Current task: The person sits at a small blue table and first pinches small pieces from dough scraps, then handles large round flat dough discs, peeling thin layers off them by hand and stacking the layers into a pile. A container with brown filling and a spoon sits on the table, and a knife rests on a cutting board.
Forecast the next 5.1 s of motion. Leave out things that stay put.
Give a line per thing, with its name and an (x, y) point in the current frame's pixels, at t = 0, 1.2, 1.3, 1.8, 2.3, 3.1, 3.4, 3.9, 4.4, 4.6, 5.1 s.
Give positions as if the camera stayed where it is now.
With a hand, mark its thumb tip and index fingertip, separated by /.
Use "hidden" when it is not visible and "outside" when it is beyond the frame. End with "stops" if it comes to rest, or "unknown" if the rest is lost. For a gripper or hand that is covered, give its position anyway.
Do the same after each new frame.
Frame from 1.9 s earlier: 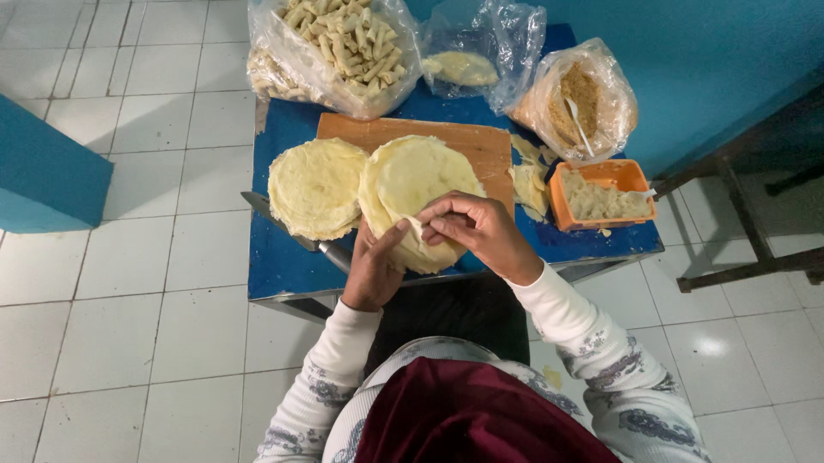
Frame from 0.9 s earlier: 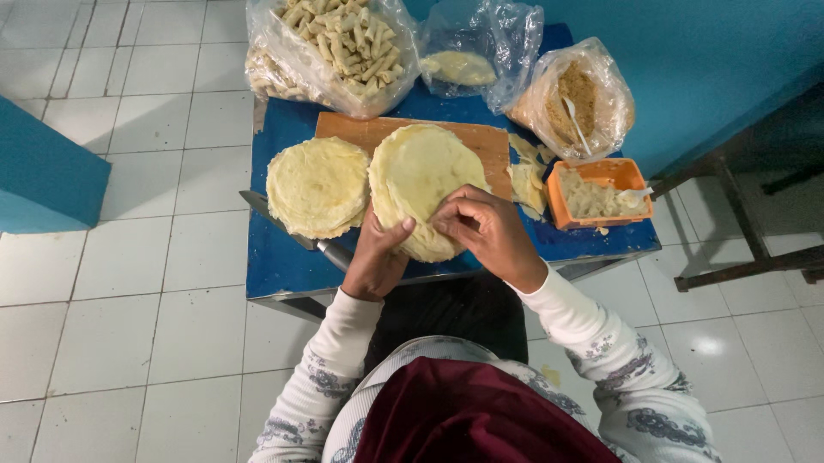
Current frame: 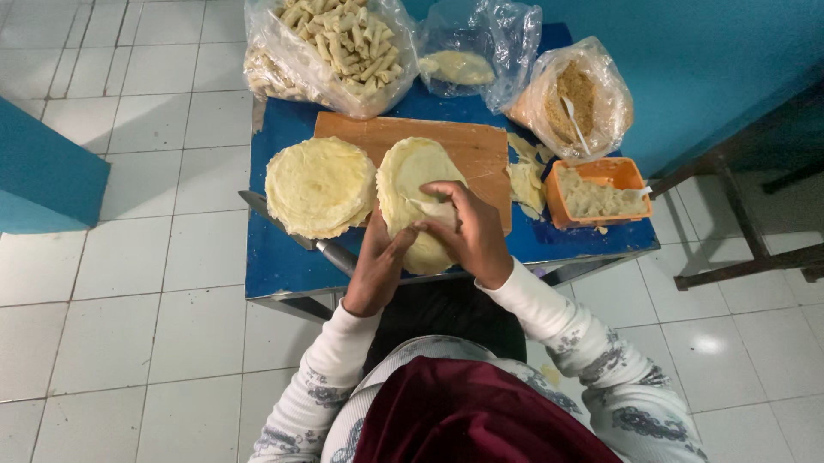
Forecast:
stack of round dough sheets: (415, 203) (397, 204) (402, 202) (375, 207) (362, 212) (352, 196) (386, 179) (396, 192) (390, 199) (385, 211) (371, 209)
thin round dough sheet: (427, 190) (417, 196) (427, 197) (426, 209) (439, 218) (454, 171) (468, 166) stops
thin round dough sheet: hidden hidden hidden hidden hidden hidden hidden (412, 181) (418, 188) (425, 198) (431, 206)
left hand: (415, 227)/(410, 186) (398, 220)/(381, 187) (404, 223)/(388, 190) (358, 221)/(344, 186) (328, 220)/(319, 186) (299, 215)/(325, 184) (347, 211)/(367, 181) (396, 221)/(378, 190) (390, 218)/(377, 190) (377, 223)/(360, 193) (350, 218)/(354, 184)
right hand: (424, 221)/(432, 191) (427, 212)/(425, 185) (412, 213)/(434, 182) (465, 208)/(452, 192) (471, 224)/(451, 220) (454, 207)/(444, 177) (388, 227)/(392, 192) (416, 209)/(412, 211) (423, 203)/(423, 209) (447, 176)/(441, 176) (469, 202)/(461, 198)

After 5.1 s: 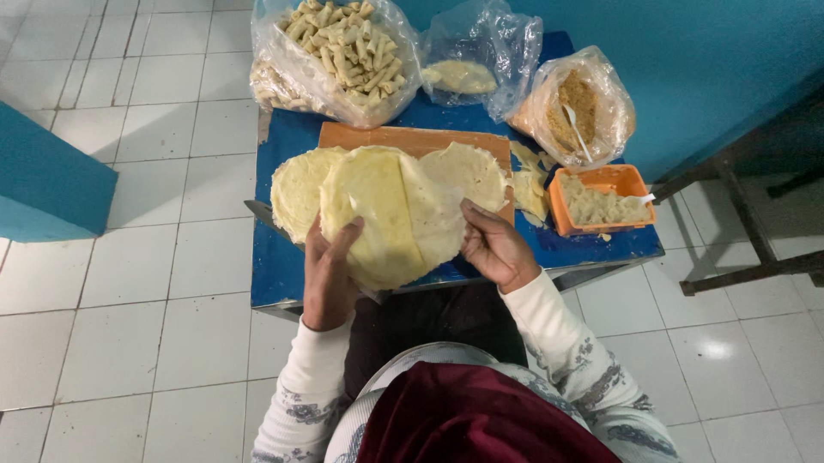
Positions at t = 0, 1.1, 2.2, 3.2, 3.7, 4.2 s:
stack of round dough sheets: (376, 217) (369, 202) (369, 227) (350, 200) (390, 187) (400, 199)
thin round dough sheet: (435, 212) (466, 180) (466, 180) hidden hidden hidden
thin round dough sheet: hidden hidden (438, 219) (467, 181) (472, 176) (472, 176)
left hand: (355, 226)/(359, 192) (344, 216)/(335, 186) (328, 222)/(329, 189) (291, 218)/(319, 186) (351, 212)/(377, 182) (407, 229)/(395, 194)
right hand: (473, 207)/(465, 204) (452, 224)/(447, 192) (492, 220)/(476, 213) (470, 224)/(455, 201) (398, 232)/(405, 211) (425, 220)/(420, 220)

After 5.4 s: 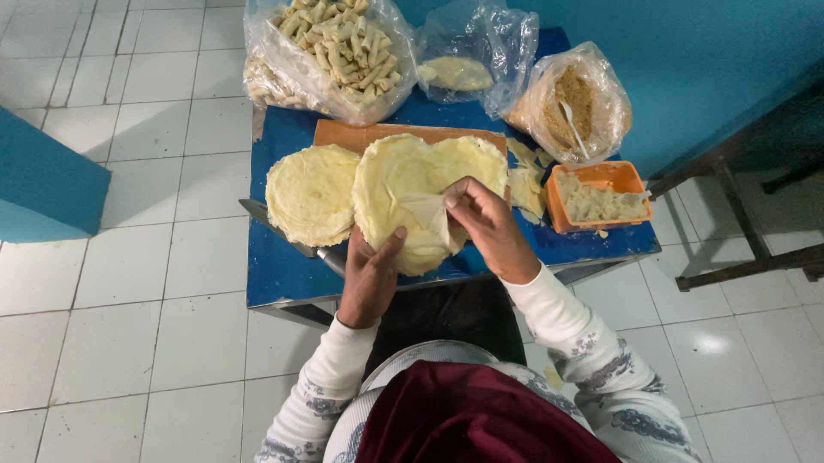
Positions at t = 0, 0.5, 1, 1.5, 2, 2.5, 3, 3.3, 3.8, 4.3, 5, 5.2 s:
stack of round dough sheets: (399, 203) (399, 205) (390, 207) (372, 207) (329, 199) (341, 197) (394, 191) (392, 199) (385, 211) (362, 218) (319, 203) (324, 205)
thin round dough sheet: (422, 202) (418, 198) (434, 206) (449, 212) (496, 119) (469, 179) (463, 167) (463, 167) (463, 167) (463, 167) hidden hidden
thin round dough sheet: hidden hidden hidden hidden hidden hidden hidden (419, 189) (426, 199) (452, 199) (455, 161) (455, 167)
left hand: (401, 231)/(396, 197) (405, 235)/(393, 200) (381, 235)/(383, 211) (343, 236)/(347, 208) (297, 224)/(295, 193) (287, 220)/(308, 188) (364, 219)/(361, 187) (363, 220)/(360, 189) (376, 217)/(366, 184) (329, 216)/(333, 191) (278, 223)/(287, 193) (282, 221)/(290, 188)
right hand: (448, 200)/(446, 205) (390, 232)/(413, 199) (456, 187)/(446, 194) (485, 195)/(469, 188) (497, 153)/(486, 138) (455, 222)/(441, 196) (397, 229)/(404, 210) (432, 197)/(435, 198) (449, 197)/(433, 185) (508, 177)/(490, 166) (463, 186)/(446, 165) (457, 210)/(448, 186)

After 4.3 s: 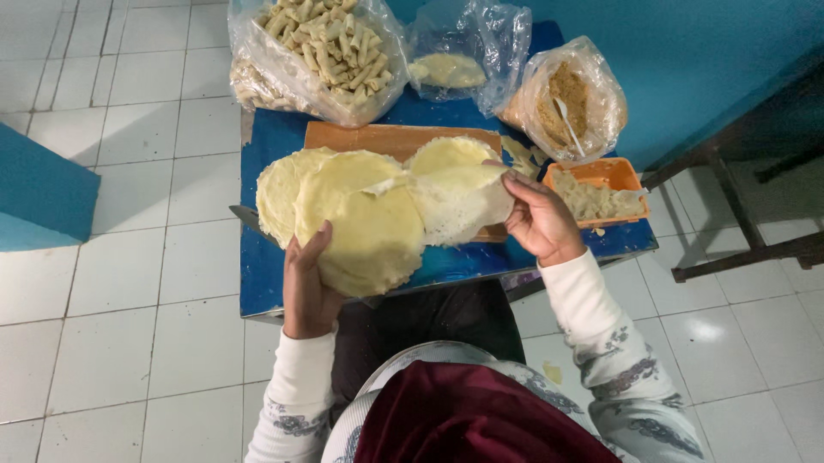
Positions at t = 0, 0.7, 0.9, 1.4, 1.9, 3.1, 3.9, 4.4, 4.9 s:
stack of round dough sheets: (360, 225) (314, 210) (319, 212) (372, 198) (377, 208) (312, 224) (332, 221) (378, 198) (387, 198)
thin round dough sheet: (453, 202) (457, 162) (457, 169) (459, 163) (459, 163) hidden hidden hidden hidden
thin round dough sheet: hidden hidden hidden hidden (395, 196) (457, 160) (471, 175) stops
left hand: (325, 225)/(329, 196) (270, 232)/(280, 199) (275, 231)/(283, 194) (337, 219)/(345, 189) (372, 228)/(359, 193) (251, 249)/(273, 211) (269, 244)/(293, 205) (307, 213)/(345, 174) (354, 220)/(374, 187)
right hand: (512, 177)/(492, 166) (465, 188)/(447, 166) (459, 213)/(449, 188) (413, 200)/(414, 179) (404, 192)/(406, 183) (459, 179)/(445, 167) (446, 195)/(446, 149) (410, 253)/(403, 223) (405, 230)/(405, 226)

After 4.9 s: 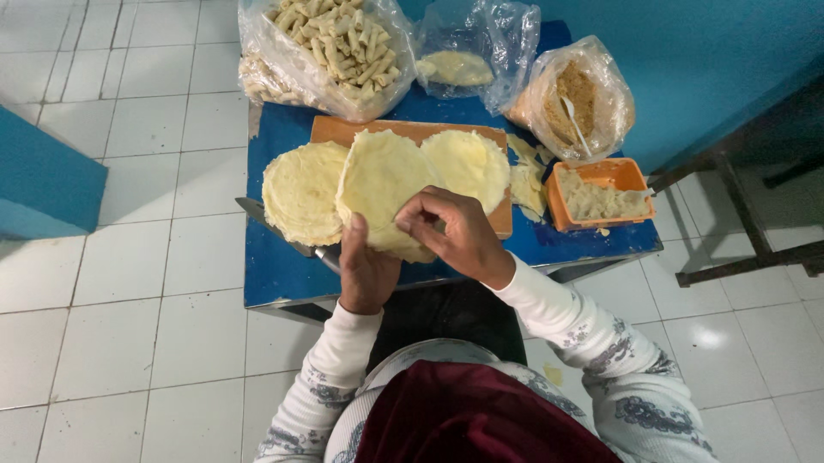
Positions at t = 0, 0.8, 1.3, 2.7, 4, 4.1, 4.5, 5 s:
stack of round dough sheets: (386, 193) (391, 228) (388, 235) (379, 187) (386, 238) (382, 244) (340, 257) (307, 228)
thin round dough sheet: (391, 188) (414, 193) (458, 181) (463, 172) (463, 172) (463, 172) (463, 172) hidden
thin round dough sheet: hidden hidden hidden hidden (422, 216) (434, 221) (540, 163) (468, 177)
left hand: (353, 213)/(375, 182) (384, 246)/(378, 198) (348, 244)/(363, 212) (313, 221)/(373, 183) (348, 236)/(372, 213) (341, 238)/(368, 219) (280, 265)/(307, 236) (220, 252)/(265, 201)
right hand: (403, 224)/(403, 220) (430, 190)/(413, 178) (496, 153)/(486, 146) (369, 251)/(374, 222) (451, 202)/(446, 193) (472, 202)/(464, 196) (564, 145)/(552, 141) (472, 223)/(455, 196)

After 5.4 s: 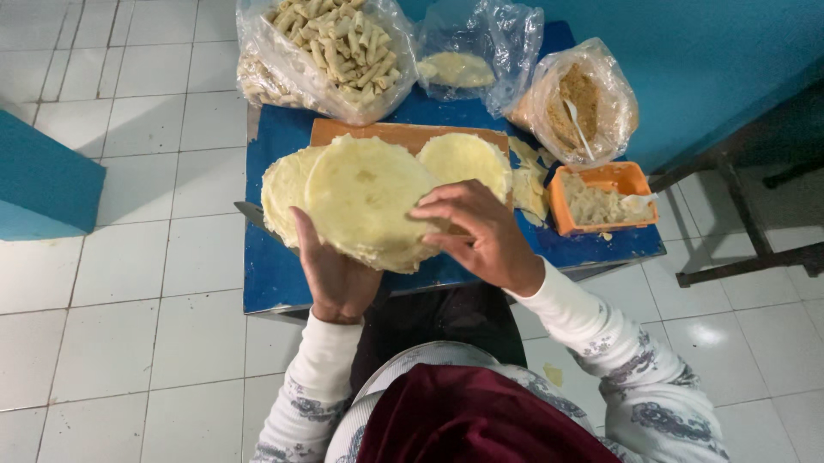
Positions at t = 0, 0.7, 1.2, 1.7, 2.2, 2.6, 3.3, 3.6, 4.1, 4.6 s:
stack of round dough sheets: (373, 203) (395, 196) (402, 198) (402, 199) (409, 204) (408, 207) (409, 232) (402, 232) (383, 228) (334, 204)
thin round dough sheet: hidden hidden hidden hidden (411, 196) (411, 198) (424, 204) (434, 200) (494, 187) (461, 169)
left hand: (290, 210)/(343, 171) (375, 218)/(393, 188) (383, 218)/(408, 191) (380, 218)/(410, 194) (416, 239)/(417, 198) (417, 252)/(413, 200) (407, 239)/(409, 196) (384, 231)/(394, 198) (344, 227)/(360, 202) (288, 223)/(317, 198)
right hand: (431, 236)/(424, 212) (417, 235)/(415, 228) (415, 234)/(417, 227) (413, 240)/(413, 232) (421, 226)/(424, 222) (419, 235)/(424, 232) (427, 207)/(416, 198) (455, 176)/(447, 189) (543, 158)/(526, 150) (459, 206)/(440, 181)

